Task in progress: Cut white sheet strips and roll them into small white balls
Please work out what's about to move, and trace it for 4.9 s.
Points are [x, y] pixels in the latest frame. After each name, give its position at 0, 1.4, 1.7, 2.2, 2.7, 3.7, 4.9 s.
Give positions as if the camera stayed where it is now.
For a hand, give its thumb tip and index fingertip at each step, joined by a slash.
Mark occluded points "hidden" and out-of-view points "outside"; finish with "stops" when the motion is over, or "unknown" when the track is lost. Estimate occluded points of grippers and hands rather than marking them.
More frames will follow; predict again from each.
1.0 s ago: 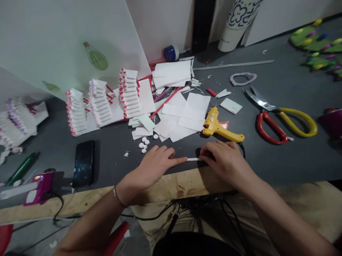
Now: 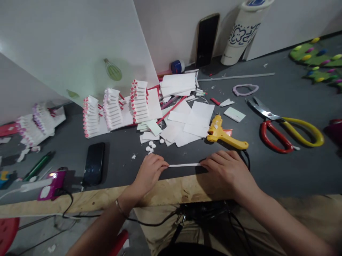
white paper strip: [185, 165] [212, 144] [228, 116] [231, 110] [232, 111] [234, 112] [221, 134]
left hand: [166, 166]/[168, 168] [196, 159]/[200, 156] [215, 140]/[212, 138] [226, 131]/[218, 133] [226, 128]/[214, 138] [226, 132]/[216, 142] [229, 114]/[214, 120]
right hand: [205, 165]/[202, 167] [236, 133]/[231, 133] [258, 104]/[239, 105] [227, 121]/[223, 131] [225, 123]/[219, 132] [230, 120]/[224, 130] [219, 142]/[225, 146]

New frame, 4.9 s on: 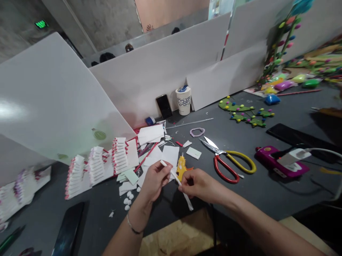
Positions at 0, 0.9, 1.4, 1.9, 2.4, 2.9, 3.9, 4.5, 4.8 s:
white paper strip: [178, 182] [183, 194] [184, 175] [188, 168] [189, 164] [188, 161] [186, 166] stops
left hand: [175, 167]/[172, 170] [169, 183]/[170, 186] [159, 171]/[164, 170] [184, 194]/[191, 194] [185, 194]/[191, 197] [184, 191]/[183, 191] [173, 188]/[172, 183] [172, 190]/[174, 187] [167, 182]/[173, 184]
right hand: [179, 189]/[185, 192] [187, 201]/[190, 204] [180, 181]/[188, 186] [186, 172]/[190, 180] [186, 170]/[189, 176] [183, 171]/[187, 176] [179, 173]/[183, 178] [179, 173]/[181, 178] [177, 174]/[181, 180]

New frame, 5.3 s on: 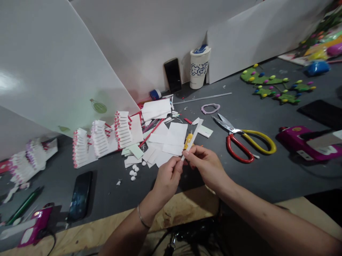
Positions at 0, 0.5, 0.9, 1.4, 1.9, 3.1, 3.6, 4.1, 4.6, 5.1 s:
white paper strip: [191, 142] [190, 142] [187, 141] [189, 139] [189, 138] [186, 138] [187, 135] [187, 137] stops
left hand: [183, 162]/[185, 167] [183, 161]/[184, 169] [181, 160]/[183, 167] [182, 162]/[184, 169] [183, 160]/[185, 168] [180, 162]/[180, 159] [179, 163]/[180, 164] [178, 162]/[176, 162] [179, 164]/[183, 163] [179, 162]/[180, 164]
right hand: [182, 153]/[187, 160] [181, 153]/[185, 161] [177, 158]/[178, 159] [180, 154]/[183, 159] [182, 152]/[185, 157] [181, 154]/[184, 160] [179, 158]/[180, 161] stops

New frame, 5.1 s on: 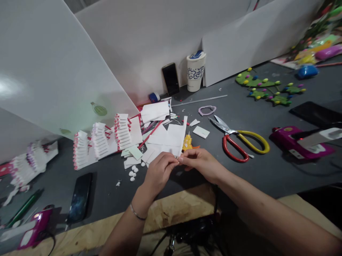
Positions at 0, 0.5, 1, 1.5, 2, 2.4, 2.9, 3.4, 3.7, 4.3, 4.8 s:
white paper strip: [182, 138] [181, 139] [181, 140] [182, 141] [198, 150] [205, 157] [202, 160] [206, 175] [204, 172] [205, 178] [206, 177]
left hand: [177, 162]/[178, 164] [176, 163]/[180, 162] [173, 167]/[179, 162] [171, 162]/[173, 161] [173, 163]/[174, 164] [174, 167]/[175, 164] [172, 167]/[173, 166] [175, 168]/[177, 160] [175, 167]/[176, 161] [174, 167]/[176, 161] [177, 172]/[174, 168]
right hand: [177, 160]/[179, 163] [178, 157]/[179, 163] [175, 159]/[181, 166] [175, 160]/[176, 165] [175, 164]/[176, 166] [176, 164]/[176, 166] [175, 167]/[175, 168] [177, 168]/[175, 168] [176, 167]/[175, 168] [179, 168]/[175, 168] [179, 169]/[175, 169]

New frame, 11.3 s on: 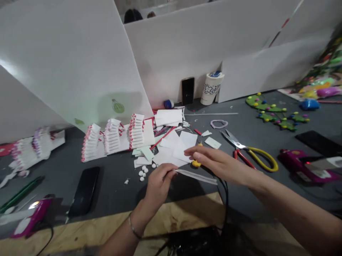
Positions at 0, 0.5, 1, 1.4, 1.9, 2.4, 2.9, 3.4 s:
white paper strip: [196, 177] [218, 193] [209, 188] [192, 173] [193, 173] [191, 172] stops
left hand: [173, 171]/[178, 170] [193, 175]/[200, 173] [193, 172]/[191, 171] stops
right hand: [192, 153]/[184, 155] [198, 175]/[200, 182] [193, 174]/[196, 179] [194, 175]/[194, 179] stops

